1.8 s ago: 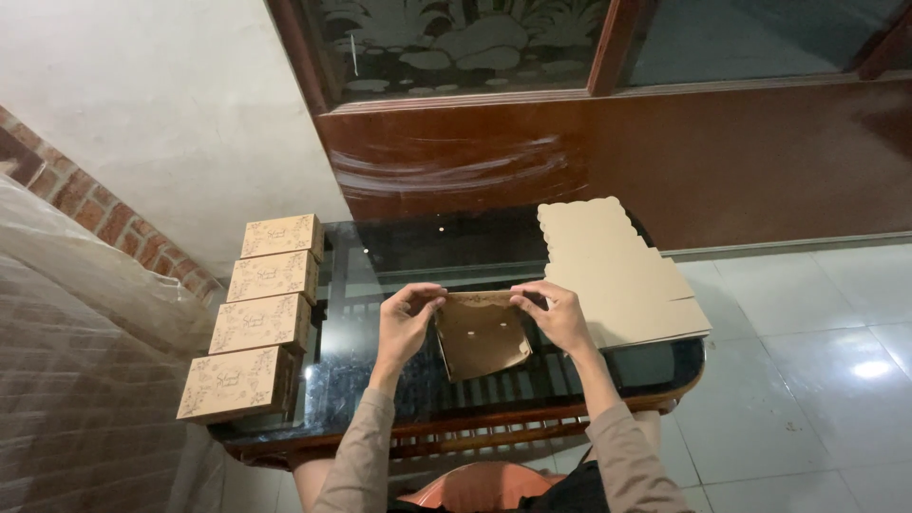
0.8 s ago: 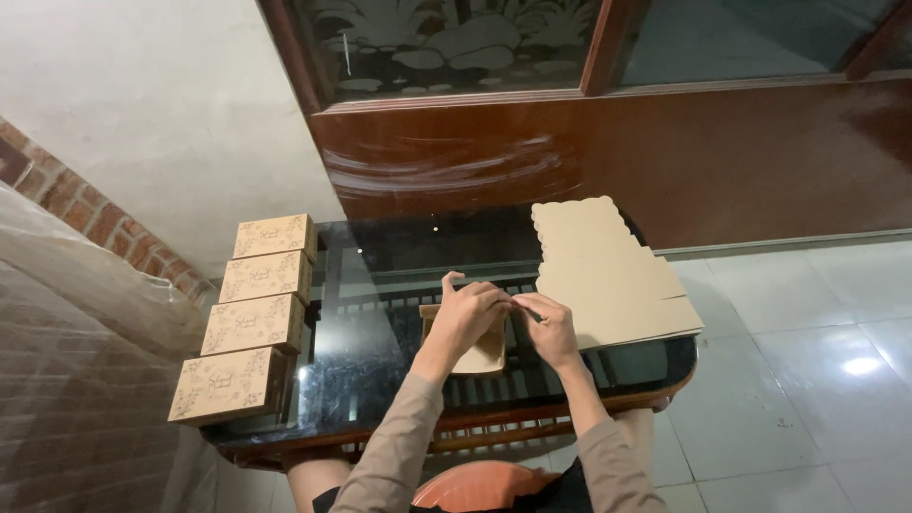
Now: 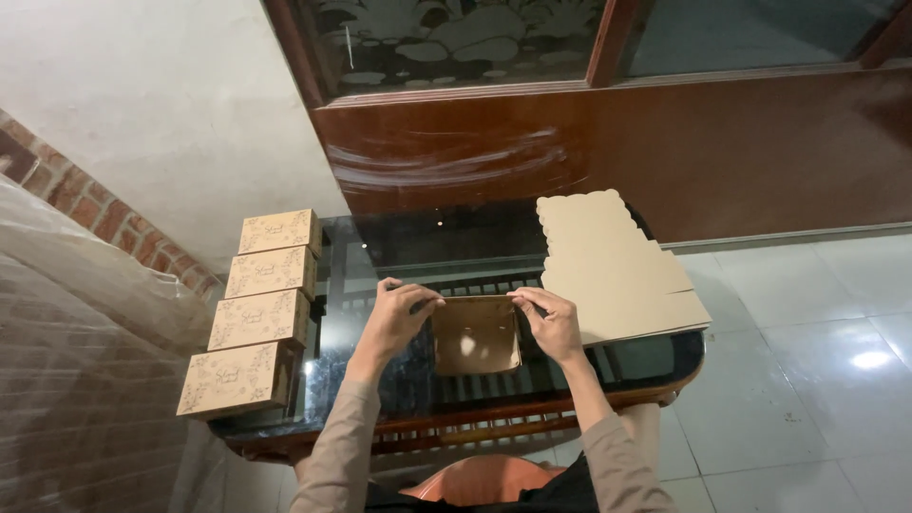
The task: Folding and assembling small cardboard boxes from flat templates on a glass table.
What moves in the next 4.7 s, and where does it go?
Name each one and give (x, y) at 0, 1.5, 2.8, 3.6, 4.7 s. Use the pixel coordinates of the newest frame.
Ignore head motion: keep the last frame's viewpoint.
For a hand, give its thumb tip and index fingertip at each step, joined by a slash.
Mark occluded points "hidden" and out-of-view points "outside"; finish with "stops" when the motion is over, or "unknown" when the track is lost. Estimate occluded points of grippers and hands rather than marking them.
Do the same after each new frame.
printed kraft cardboard box: (476, 335) (472, 329) (464, 330) stops
left hand: (438, 302)/(441, 301) (426, 304)/(438, 271) (519, 308)/(513, 304) stops
right hand: (514, 297)/(508, 299) (530, 297)/(522, 285) (527, 295)/(523, 287) (526, 298)/(517, 295) (520, 298)/(512, 295)

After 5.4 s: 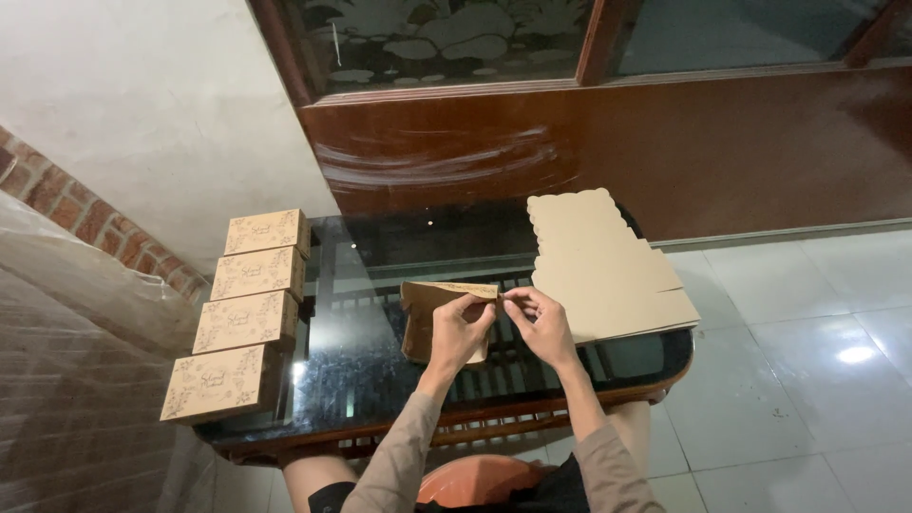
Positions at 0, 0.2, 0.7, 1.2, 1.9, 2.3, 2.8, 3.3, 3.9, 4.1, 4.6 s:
printed kraft cardboard box: (445, 322) (445, 324) (445, 323) (444, 319) (444, 318) (452, 328) (460, 331) (453, 333) (464, 329) stops
left hand: (497, 308)/(498, 299) (499, 306)/(498, 297) (500, 304)/(498, 298) (495, 298)/(498, 294) (488, 301)/(488, 302) (488, 304)/(487, 301) (428, 321)/(397, 300) (407, 318)/(410, 304) (402, 320)/(405, 306) (405, 320)/(408, 310) (404, 319)/(408, 318)
right hand: (505, 302)/(501, 295) (506, 299)/(500, 296) (504, 299)/(498, 296) (496, 303)/(499, 291) (501, 302)/(497, 296) (509, 302)/(509, 300) (510, 303)/(511, 304) (435, 321)/(445, 329) (413, 312)/(415, 312) (411, 323)/(415, 325) (417, 325)/(418, 326)

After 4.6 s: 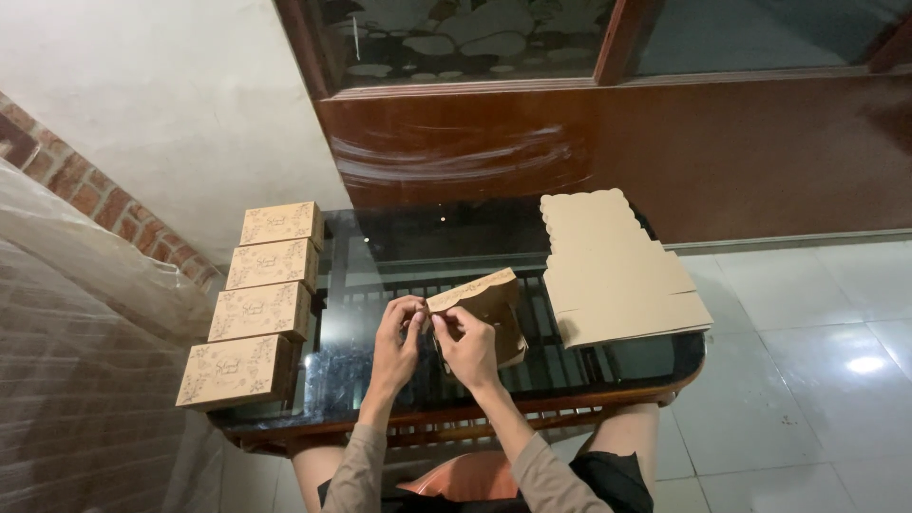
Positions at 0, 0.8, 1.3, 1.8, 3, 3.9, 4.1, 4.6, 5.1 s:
printed kraft cardboard box: (482, 321) (481, 323) (482, 321) (483, 325) (475, 338) stops
left hand: (420, 313)/(425, 312) (423, 314)/(423, 309) (426, 315)/(426, 308) (431, 318)/(438, 294) (432, 313)/(430, 314) (431, 355)/(451, 321) (423, 356)/(447, 322) (444, 383)/(446, 346) (442, 384)/(446, 352)
right hand: (433, 320)/(434, 321) (432, 315)/(429, 312) (437, 318)/(433, 317) (443, 320)/(438, 317) (502, 320)/(513, 315) (525, 349)/(509, 325) (520, 362)/(509, 335) (519, 373)/(517, 353) (519, 377)/(513, 350)

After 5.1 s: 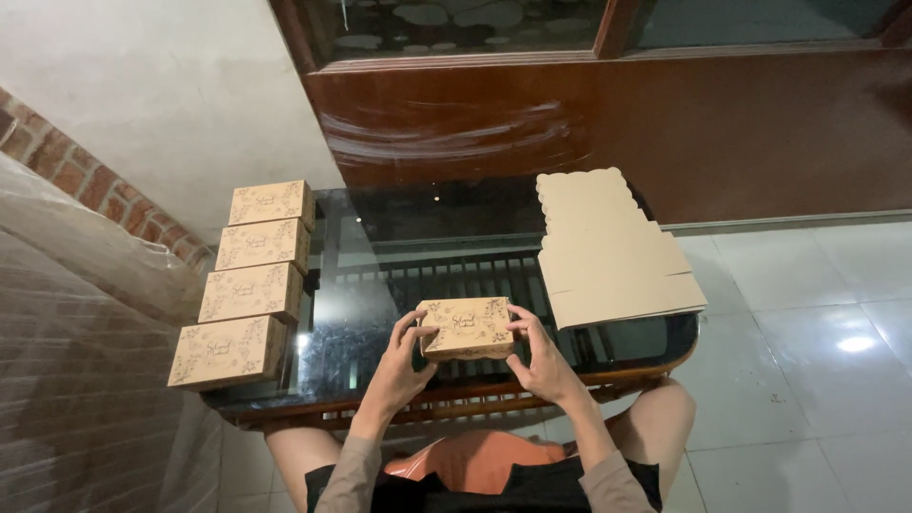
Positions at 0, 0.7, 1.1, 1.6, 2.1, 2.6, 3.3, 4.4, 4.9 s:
printed kraft cardboard box: (466, 326) (467, 326) (465, 327) (467, 329) (463, 331) (457, 331) (307, 277) (233, 154) (247, 178)
left hand: (433, 366)/(437, 335) (447, 344)/(444, 330) (450, 368)/(466, 327) (442, 351)/(449, 315) (434, 342)/(424, 302) (457, 345)/(421, 303) (343, 298)/(281, 273) (233, 189)/(214, 184) (192, 271)/(165, 268)
right hand: (510, 360)/(505, 333) (490, 342)/(494, 320) (486, 351)/(465, 304) (488, 334)/(488, 296) (468, 351)/(503, 292) (461, 346)/(498, 292) (438, 344)/(459, 300) (447, 321)/(466, 288) (455, 318)/(473, 283)

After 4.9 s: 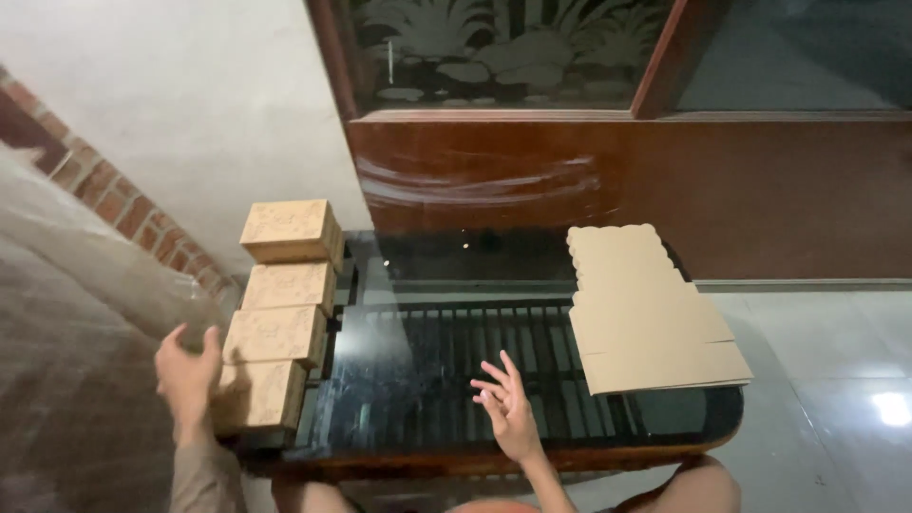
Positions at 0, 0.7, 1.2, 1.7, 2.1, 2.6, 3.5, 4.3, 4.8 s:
flat scalloped cardboard template: (648, 309) (648, 309) (648, 309) (648, 309) (642, 320) (637, 313) (635, 311) (633, 299) (657, 296)
left hand: (210, 332)/(183, 328) (218, 385)/(205, 389) (446, 408)/(436, 380) (458, 406)/(456, 385) stops
right hand: (484, 391)/(501, 352) (491, 392)/(508, 355) (525, 390)/(520, 366) (628, 396)/(629, 354) (632, 395)/(630, 356) (652, 362)/(647, 362) (653, 363)/(661, 355) (662, 358)/(661, 386) (682, 354)/(678, 388)

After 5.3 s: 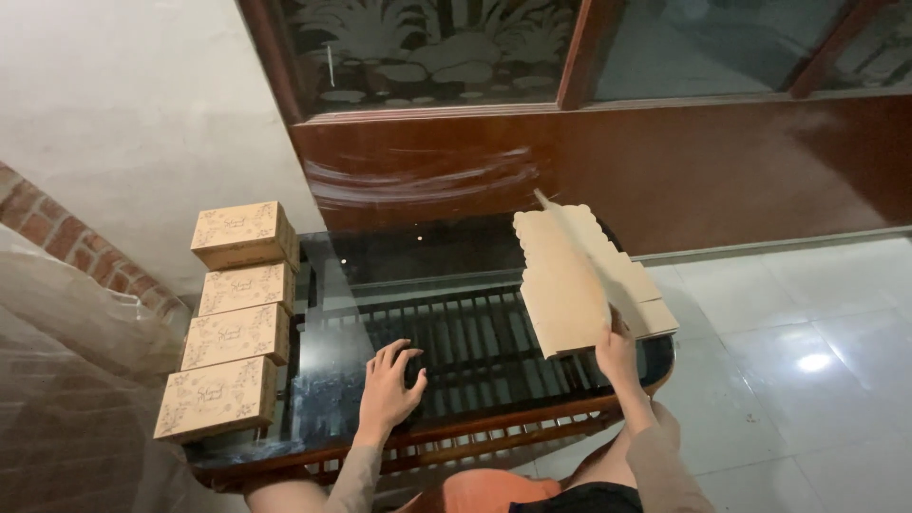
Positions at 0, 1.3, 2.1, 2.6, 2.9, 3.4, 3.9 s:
flat scalloped cardboard template: (590, 262) (438, 308) stops
left hand: (424, 373)/(421, 355) (432, 383)/(423, 349) (440, 391)/(426, 353) (426, 371)/(417, 365) (428, 385)/(402, 345) (425, 378)/(397, 342) (423, 377)/(422, 363)
right hand: (607, 319)/(608, 301) (434, 407)/(425, 357) (475, 380)/(493, 336) (488, 374)/(490, 346) (508, 357)/(499, 349) (505, 365)/(502, 355) (506, 365)/(501, 337)

